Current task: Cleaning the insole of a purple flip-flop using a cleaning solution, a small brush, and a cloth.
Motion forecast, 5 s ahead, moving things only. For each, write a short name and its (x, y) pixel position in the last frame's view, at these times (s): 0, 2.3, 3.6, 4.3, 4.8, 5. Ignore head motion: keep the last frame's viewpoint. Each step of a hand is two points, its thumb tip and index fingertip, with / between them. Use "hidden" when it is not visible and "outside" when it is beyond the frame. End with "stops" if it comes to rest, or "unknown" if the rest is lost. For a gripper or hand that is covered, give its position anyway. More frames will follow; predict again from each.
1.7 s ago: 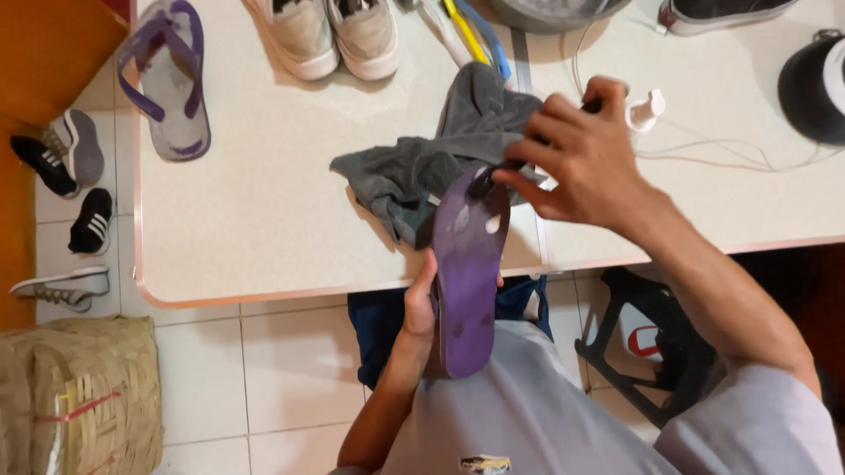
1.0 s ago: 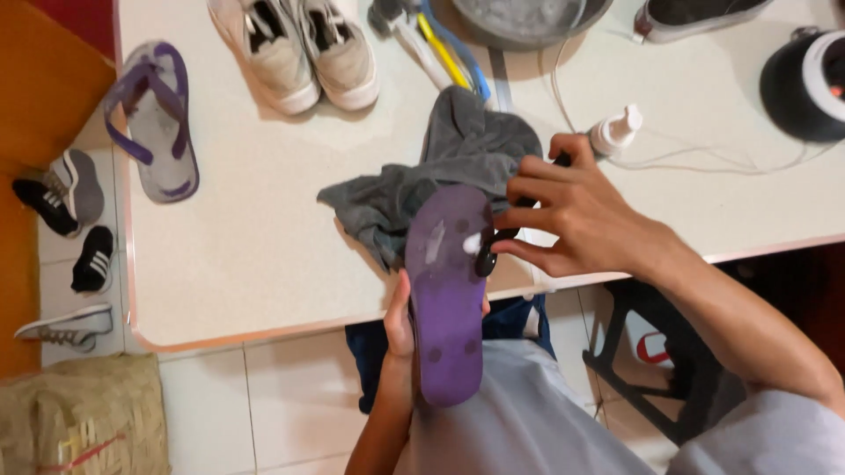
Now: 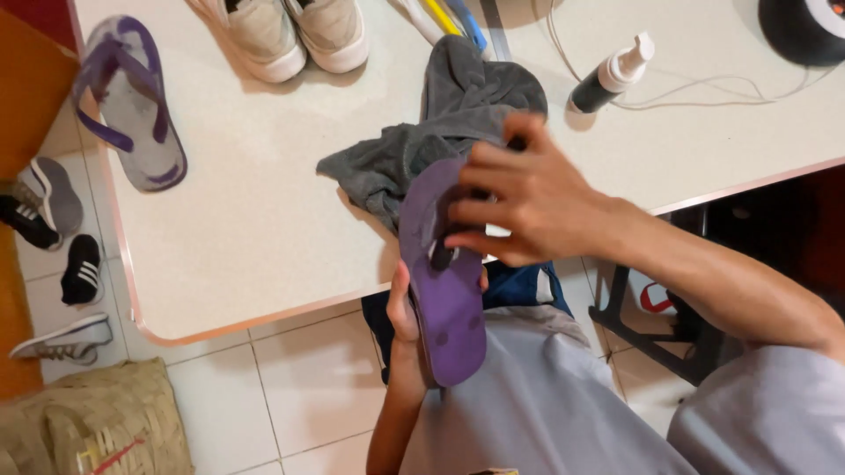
purple flip-flop: (445, 273) (436, 233) (462, 257) (454, 258) (445, 260) (447, 264)
small black brush: (478, 199) hidden (468, 140) (482, 171) (496, 173) (510, 147)
left hand: (397, 260)/(460, 237) (384, 225)/(436, 191) (412, 230)/(478, 214) (404, 236)/(470, 214) (395, 235)/(465, 218) (395, 238)/(464, 220)

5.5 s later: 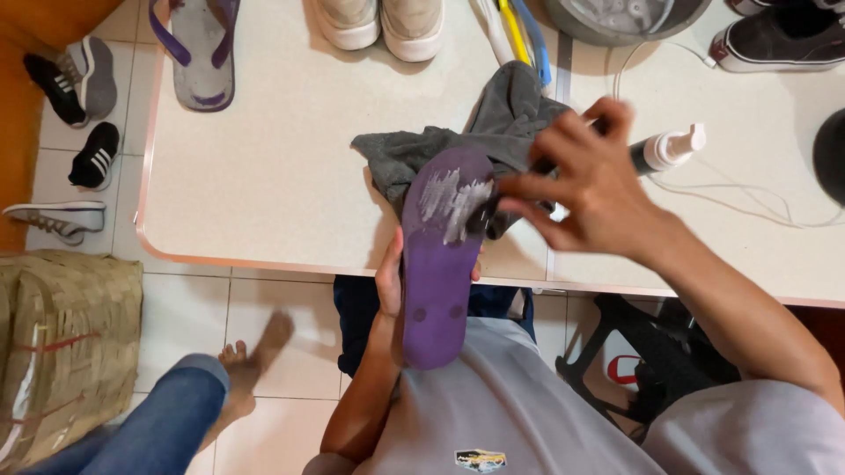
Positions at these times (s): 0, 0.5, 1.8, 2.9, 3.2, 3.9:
purple flip-flop: (441, 259) (447, 248) (485, 238) (479, 251) (476, 252) (472, 263)
small black brush: (541, 166) (571, 148) (587, 178) (605, 163) (627, 146) (580, 156)
left hand: (396, 223)/(467, 222) (400, 220)/(472, 210) (447, 216)/(502, 208) (429, 227)/(498, 224) (432, 224)/(501, 220) (426, 236)/(500, 236)
right hand: (499, 189)/(506, 175) (516, 172)/(528, 160) (549, 205)/(573, 191) (551, 204)/(579, 193) (558, 196)/(582, 186) (524, 189)/(545, 177)

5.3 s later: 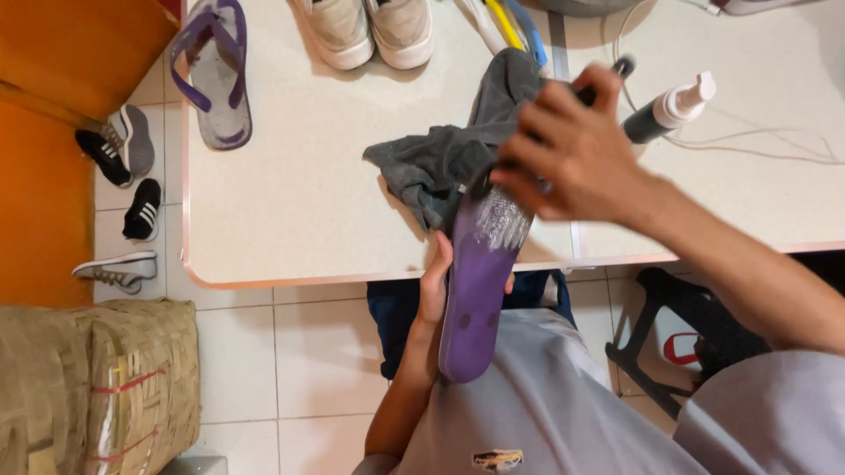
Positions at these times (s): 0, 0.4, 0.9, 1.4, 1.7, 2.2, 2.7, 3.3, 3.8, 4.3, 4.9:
purple flip-flop: (479, 274) (482, 278) (486, 278) (477, 259) (475, 255) (470, 246) (479, 262) (477, 257) (448, 253) (461, 227) (490, 239)
small black brush: (551, 121) (512, 184) (511, 199) (508, 214) (509, 205) (526, 175) (536, 162) (591, 69) outside outside (541, 115)
left hand: (440, 227)/(513, 248) (455, 226)/(515, 235) (462, 231)/(509, 228) (442, 220)/(500, 217) (439, 215)/(500, 212) (436, 207)/(492, 205) (449, 217)/(512, 238) (443, 220)/(506, 233) (402, 225)/(467, 214) (423, 199)/(485, 193) (458, 191)/(525, 206)
right hand: (488, 178)/(510, 163) (480, 225)/(496, 207) (478, 233)/(497, 217) (486, 231)/(498, 216) (479, 243)/(484, 221) (476, 228)/(490, 206) (472, 209)/(486, 194) (523, 104)/(537, 99) outside outside (529, 140)/(500, 132)

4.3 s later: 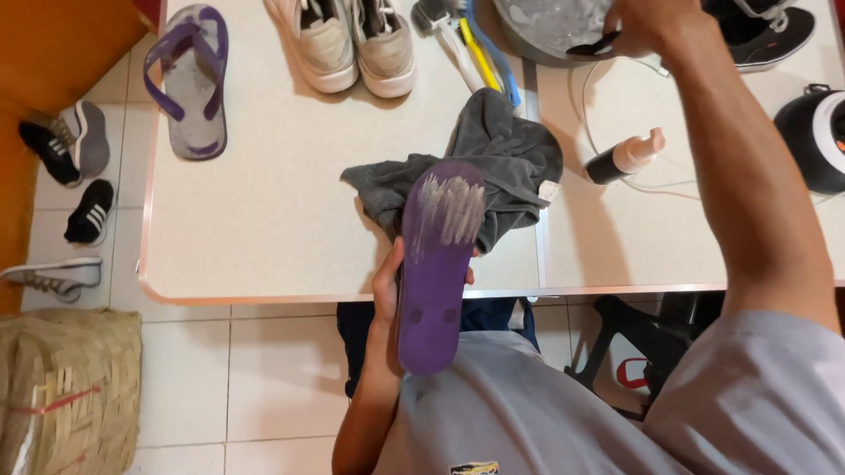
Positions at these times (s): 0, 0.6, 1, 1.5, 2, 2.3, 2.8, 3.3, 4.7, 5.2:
purple flip-flop: (437, 265) (464, 277) (467, 283) (472, 287) (464, 288) (464, 287) (458, 276) (454, 280) (452, 278) (446, 276)
small black brush: (610, 42) (517, 167) (508, 187) (513, 192) (509, 195) (502, 197) (503, 210) (500, 211) (562, 160) (562, 153)
left hand: (401, 236)/(461, 233) (435, 230)/(499, 247) (445, 233)/(503, 249) (447, 240)/(504, 256) (439, 242)/(499, 255) (442, 242)/(502, 259) (428, 241)/(493, 253) (423, 242)/(490, 252) (413, 247)/(484, 259) (407, 247)/(479, 254)
right hand: (628, 47)/(612, 30) (505, 188)/(479, 179) (490, 216)/(469, 200) (489, 216)/(477, 200) (487, 219)/(476, 204) (487, 216)/(477, 199) (484, 229)/(477, 211) (478, 226)/(474, 208) (514, 191)/(515, 185) (515, 191)/(515, 185)

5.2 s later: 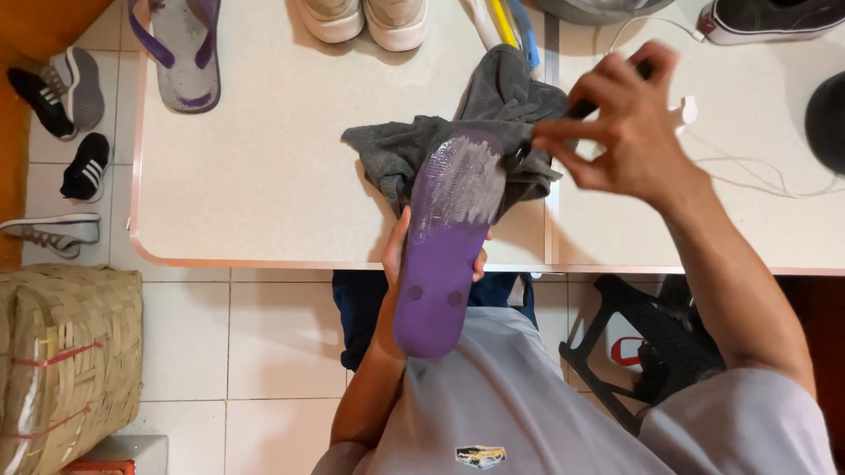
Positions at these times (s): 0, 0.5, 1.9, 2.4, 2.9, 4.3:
purple flip-flop: (448, 241) (448, 237) (444, 239) (450, 249) (443, 253) (456, 258)
small black brush: (581, 110) (557, 132) (566, 93) (561, 72) (539, 103) (513, 144)
right hand: (526, 151)/(527, 145) (508, 166)/(509, 157) (509, 143)/(507, 125) (501, 107)/(505, 93) (507, 128)/(505, 115) (470, 185)/(468, 165)

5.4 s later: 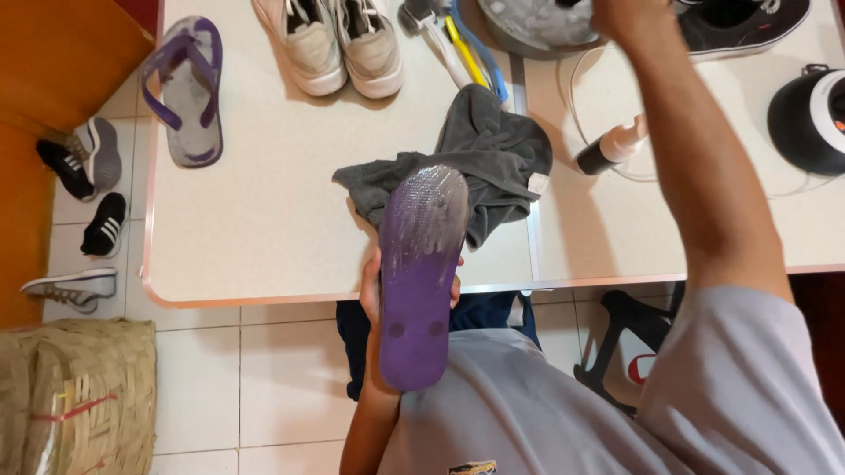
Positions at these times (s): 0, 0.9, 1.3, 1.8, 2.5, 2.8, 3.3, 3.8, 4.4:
small black brush: hidden (643, 10) (659, 9) (658, 24) outside outside outside (677, 62) (629, 72)
left hand: (374, 243)/(449, 252) (375, 243)/(447, 243) (382, 243)/(454, 242) (383, 242)/(457, 244) (382, 242)/(459, 246) (383, 242)/(459, 245) (381, 242)/(458, 247) (375, 244)/(449, 243) (369, 245)/(438, 237)
right hand: (618, 20)/(622, 16) (662, 20)/(655, 14) (660, 28)/(669, 15) (665, 42)/(656, 1) outside/(711, 8) outside (714, 26)/outside (674, 63)/(689, 36) (666, 58)/(706, 30)

